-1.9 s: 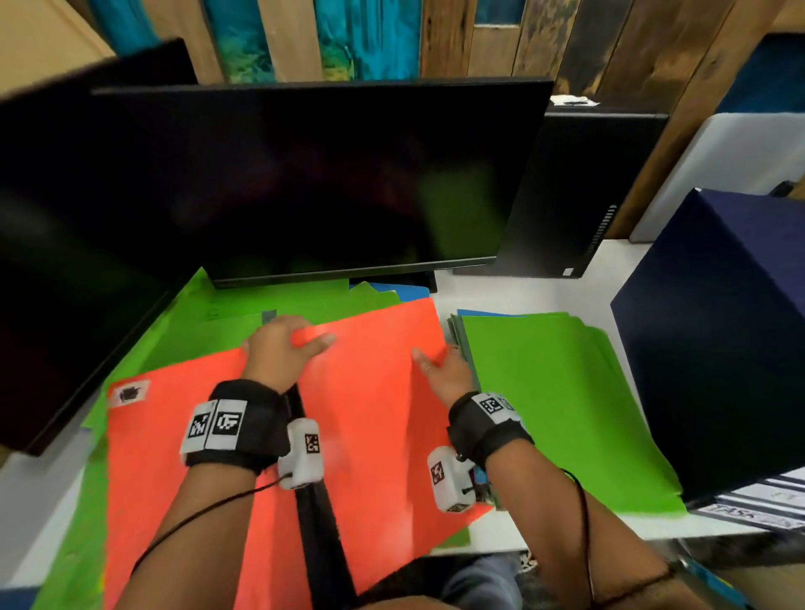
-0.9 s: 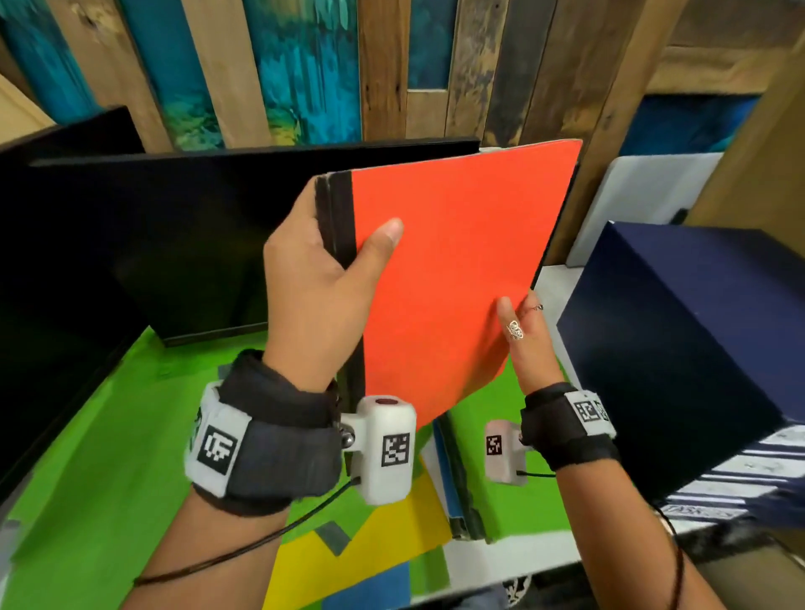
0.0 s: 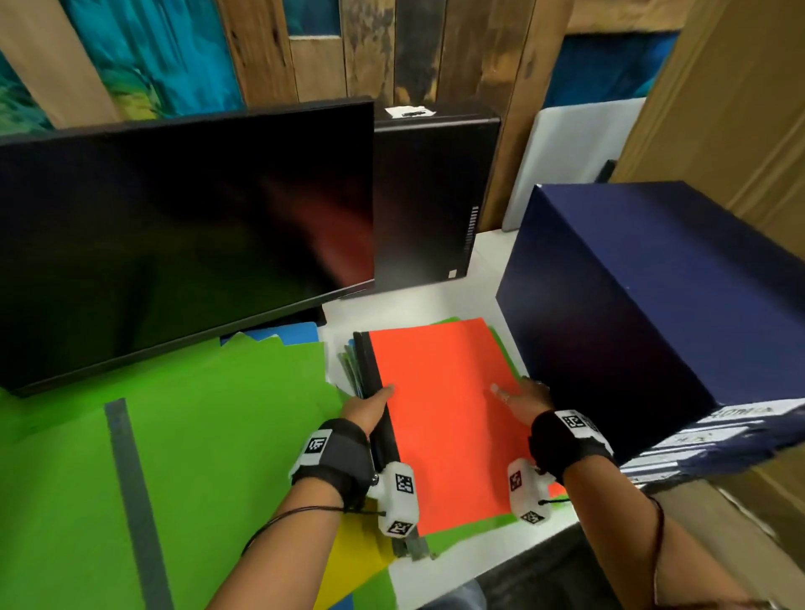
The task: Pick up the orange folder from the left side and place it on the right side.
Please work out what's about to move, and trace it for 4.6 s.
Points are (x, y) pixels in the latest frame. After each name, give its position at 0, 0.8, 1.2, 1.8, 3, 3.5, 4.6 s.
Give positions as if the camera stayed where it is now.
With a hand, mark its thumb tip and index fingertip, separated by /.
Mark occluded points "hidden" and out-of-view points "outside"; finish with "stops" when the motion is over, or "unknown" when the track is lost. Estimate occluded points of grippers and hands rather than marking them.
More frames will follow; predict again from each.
orange folder with black spine: (447, 421) (475, 340) (489, 395) (515, 394) (462, 436) (452, 483) (452, 483)
stack of mostly green folders: (447, 434) (450, 319) (471, 341) (490, 349) (456, 437) (450, 486) (450, 486)
green folder with grey spine: (138, 491) (138, 491) (138, 491) (138, 491) (138, 491) (138, 491) (139, 555)
left hand: (394, 386)/(375, 405) (403, 340)/(379, 318) (418, 314)/(340, 253) (359, 303)/(354, 288) (415, 415)/(379, 437) (369, 412)/(344, 432) (191, 533)/(62, 524)
right hand: (489, 383)/(511, 388) (530, 310)/(527, 295) (518, 339)/(538, 290) (633, 273)/(569, 280) (477, 382)/(541, 354) (459, 404)/(497, 372) (294, 416)/(316, 406)

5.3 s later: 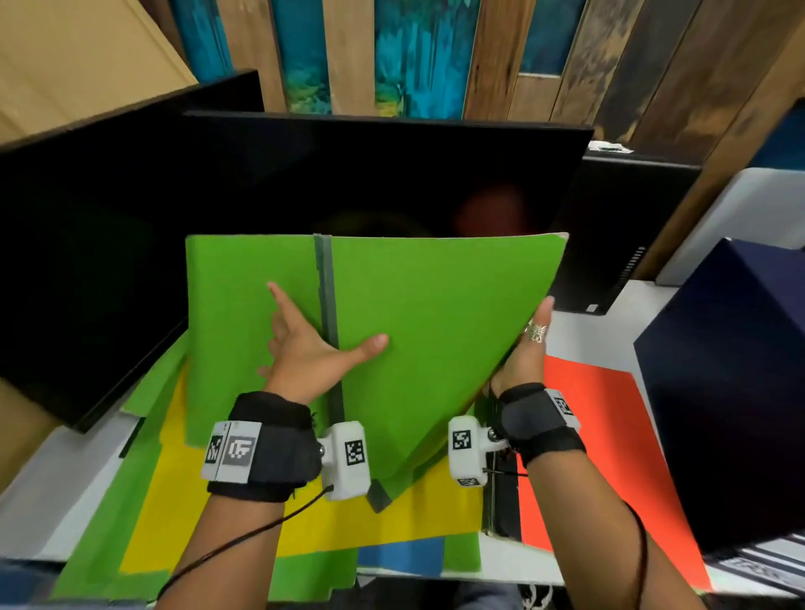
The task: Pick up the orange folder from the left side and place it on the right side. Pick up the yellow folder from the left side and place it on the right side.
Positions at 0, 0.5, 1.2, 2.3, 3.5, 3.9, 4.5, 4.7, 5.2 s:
green folder with grey spine: (365, 346) (479, 289) (579, 440) (617, 456) (617, 456) (617, 456) hidden hidden hidden
green tabbed folder with grey spine: hidden (440, 386) (440, 386) (440, 386) (371, 405) (500, 416) (585, 447) (610, 458) (610, 458)
left hand: (390, 340)/(272, 279) (455, 308)/(409, 309) (503, 396)/(484, 352) (431, 391)/(431, 371) (329, 409)/(305, 373) (431, 410)/(416, 369) (513, 455)/(489, 405) (456, 420)/(432, 368) (367, 462)/(316, 379)
right hand: (535, 295)/(495, 294) (498, 295)/(519, 282) (617, 431)/(662, 427) (523, 395)/(534, 380) (426, 400)/(449, 372) (510, 406)/(574, 388) (578, 456)/(621, 438) (531, 409)/(548, 391) (421, 402)/(458, 397)

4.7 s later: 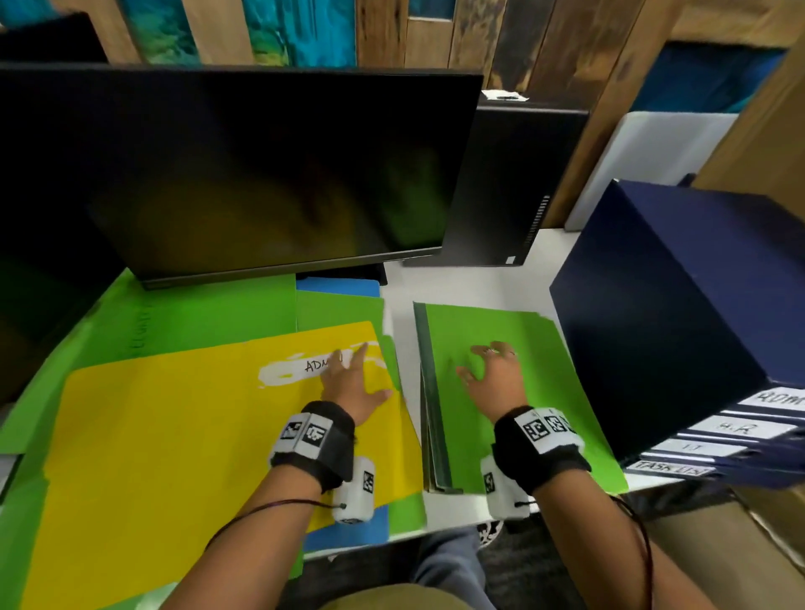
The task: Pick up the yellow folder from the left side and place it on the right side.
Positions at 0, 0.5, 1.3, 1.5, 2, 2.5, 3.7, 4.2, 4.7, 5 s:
yellow folder labeled ADMIN: (220, 453) (220, 453) (219, 455) (213, 435) (263, 352) (357, 336) (502, 402) stops
green folder labeled SECURITY: (195, 321) (195, 321) (195, 321) (195, 321) (195, 321) (195, 321) (195, 321) (206, 420) (224, 424) (252, 418)
left hand: (389, 390)/(359, 342) (303, 449)/(234, 375) (293, 415)/(195, 387) (284, 392)/(176, 354) (297, 336)/(160, 265) (331, 290)/(316, 252) (276, 391)/(281, 347) (292, 439)/(286, 390) (310, 438)/(288, 381) (323, 433)/(297, 348)
right hand: (457, 366)/(472, 347) (352, 379)/(391, 367) (360, 341)/(380, 340) (355, 323)/(353, 331) (408, 244)/(401, 253) (425, 274)/(441, 236) (428, 346)/(424, 335) (317, 395)/(341, 384) (330, 380)/(346, 384) (369, 363)/(372, 363)

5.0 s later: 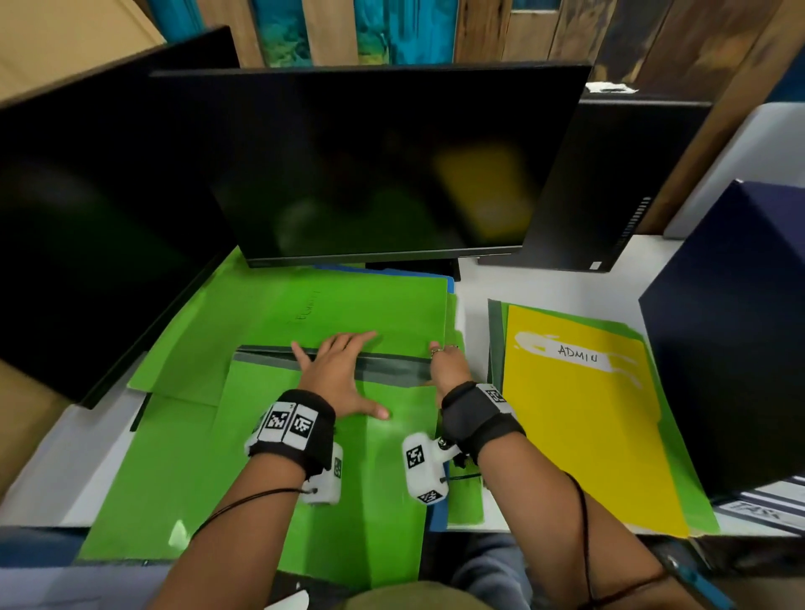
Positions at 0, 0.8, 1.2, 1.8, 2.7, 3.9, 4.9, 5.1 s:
stack of mostly green folders: (589, 415) (589, 415) (589, 415) (589, 415) (601, 361) (651, 265) (594, 397) (582, 414)
yellow folder labeled ADMIN: (585, 409) (585, 409) (585, 409) (585, 409) (591, 441) hidden hidden hidden
green folder labeled SECURITY: (340, 384) (438, 215) (573, 272) (596, 369) (610, 334) (642, 294) (604, 390) (590, 406)
left hand: (391, 413)/(373, 331) (492, 243)/(475, 244) (561, 286)/(564, 288) (477, 350)/(469, 332) (549, 328)/(493, 316) (513, 329)/(512, 289) (533, 381)/(487, 355) (532, 392)/(486, 372)
right hand: (439, 353)/(441, 355) (594, 251)/(526, 276) (577, 370)/(583, 382) (618, 427)/(683, 439) (642, 346)/(644, 395) (692, 352)/(721, 287) (637, 354)/(653, 358) (632, 371)/(655, 381)

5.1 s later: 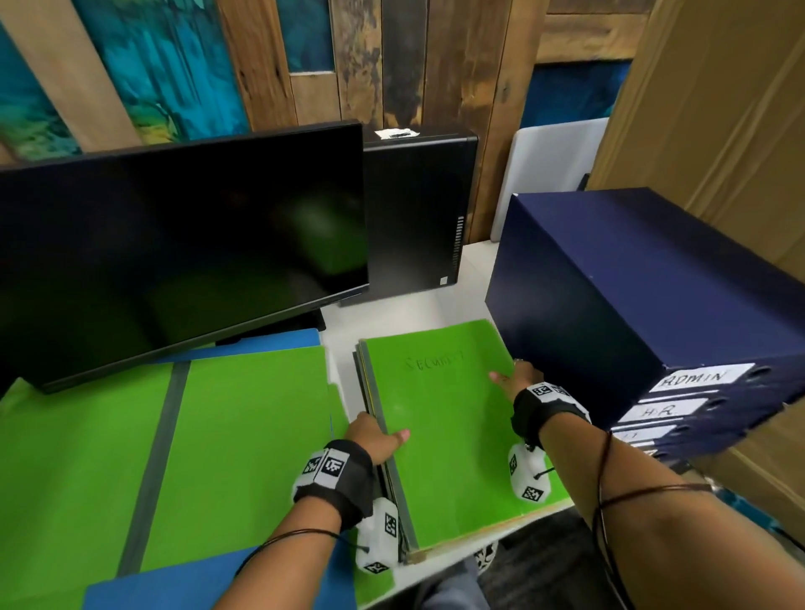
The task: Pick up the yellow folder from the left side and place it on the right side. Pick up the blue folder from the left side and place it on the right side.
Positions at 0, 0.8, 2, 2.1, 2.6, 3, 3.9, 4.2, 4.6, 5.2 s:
plain green folder with grey spine: (157, 465) (157, 465) (147, 482) (135, 474) (134, 377) (185, 371) (431, 423) (427, 427) (440, 432) (440, 432)
blue folder labeled ADMIN: (201, 582) (201, 582) (201, 582) (201, 582) (201, 582) (201, 582) (201, 582) (201, 582) (201, 582) (198, 491)
left hand: (409, 427)/(366, 419) (217, 487)/(142, 457) (211, 463)/(103, 400) (223, 441)/(109, 376) (199, 375)/outside (162, 312)/(130, 300) (396, 425)/(376, 417) (396, 422)/(370, 408) (207, 457)/(141, 449) (189, 504)/(114, 497)
right hand: (490, 372)/(511, 373) (302, 432)/(319, 419) (312, 326)/(315, 353) (292, 322)/(297, 340) (364, 274)/(341, 262) (301, 330)/(333, 285) (487, 392)/(521, 379) (467, 397)/(518, 391) (373, 397)/(405, 366) (285, 478)/(326, 422)

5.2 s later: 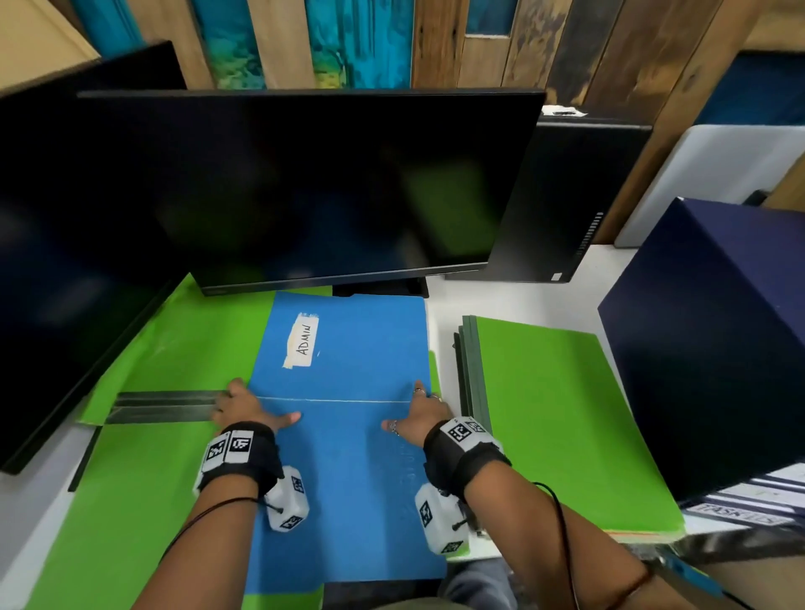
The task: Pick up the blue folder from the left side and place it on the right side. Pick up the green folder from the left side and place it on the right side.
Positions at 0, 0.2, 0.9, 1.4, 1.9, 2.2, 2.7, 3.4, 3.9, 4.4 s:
blue folder labeled ADMIN: (342, 409) (333, 413) (333, 372) (350, 335) (468, 355) (531, 393) (546, 410) stops
green folder with wide grey spine: (170, 409) (170, 409) (170, 409) (170, 409) (170, 409) (170, 409) (170, 409) (290, 437) (274, 458) (268, 460)
left hand: (296, 419)/(240, 394) (246, 391)/(225, 388) (253, 283)/(199, 304) (320, 304)/(331, 294) (432, 352)/(408, 317) (484, 410)/(463, 372) (433, 381)/(422, 347) (325, 473)/(270, 395) (287, 511)/(265, 417) (285, 508)/(266, 416)
right hand: (382, 422)/(422, 383) (385, 402)/(428, 376) (402, 335)/(414, 330) (397, 354)/(385, 344) (529, 355)/(550, 333) (536, 411)/(604, 397) (515, 389)/(550, 367) (340, 425)/(333, 386) (374, 408)/(398, 366) (376, 368)/(426, 341)

